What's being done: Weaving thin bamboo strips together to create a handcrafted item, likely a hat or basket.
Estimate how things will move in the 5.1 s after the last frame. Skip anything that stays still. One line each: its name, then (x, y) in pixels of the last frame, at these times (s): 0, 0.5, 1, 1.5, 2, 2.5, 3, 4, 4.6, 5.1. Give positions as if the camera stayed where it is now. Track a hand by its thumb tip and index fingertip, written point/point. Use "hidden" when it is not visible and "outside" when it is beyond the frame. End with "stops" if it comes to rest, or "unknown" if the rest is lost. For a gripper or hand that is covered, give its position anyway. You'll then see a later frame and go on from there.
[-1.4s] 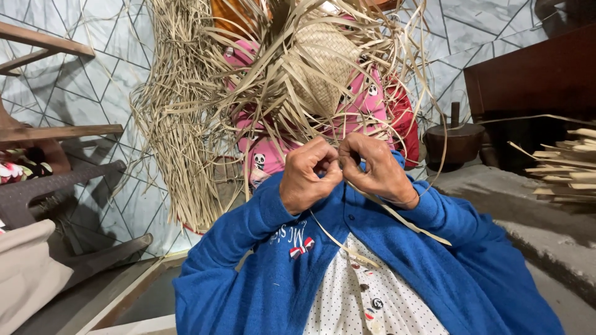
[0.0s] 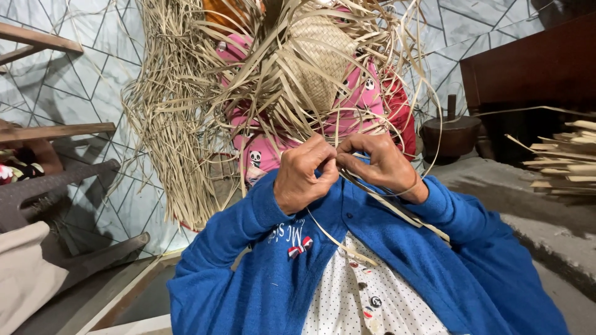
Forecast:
bunch of thin bamboo strips: (350, 178) (352, 178) (349, 176) (346, 175) (342, 174) (343, 176) (346, 178) (346, 176) (337, 161) (352, 162)
left hand: (332, 157)/(333, 164) (335, 153)/(333, 162) (335, 151)/(335, 157) (335, 158)/(336, 158) (329, 159)/(332, 161) (330, 166)/(331, 167) (330, 164)/(331, 166) (329, 163)/(329, 165) (317, 139)/(320, 138) (344, 146)/(345, 147)
right hand: (341, 157)/(341, 160) (340, 154)/(340, 156) (341, 151)/(340, 151) (338, 156)/(338, 156) (330, 158)/(337, 162) (332, 165)/(342, 166) (336, 166)/(345, 168) (333, 164)/(346, 164) (394, 175)/(395, 178) (359, 151)/(356, 142)

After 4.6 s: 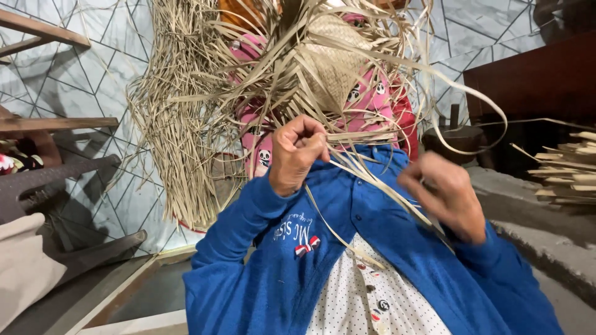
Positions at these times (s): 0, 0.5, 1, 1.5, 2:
bunch of thin bamboo strips: (343, 162) (359, 163) (365, 167) (364, 168) (362, 172)
left hand: (323, 140)/(327, 138) (350, 147)/(352, 148) (362, 150)/(363, 154) stops
right hand: (399, 178)/(400, 181) (366, 152)/(364, 144) (366, 154)/(365, 153) (365, 147)/(364, 149) (366, 143)/(363, 146)

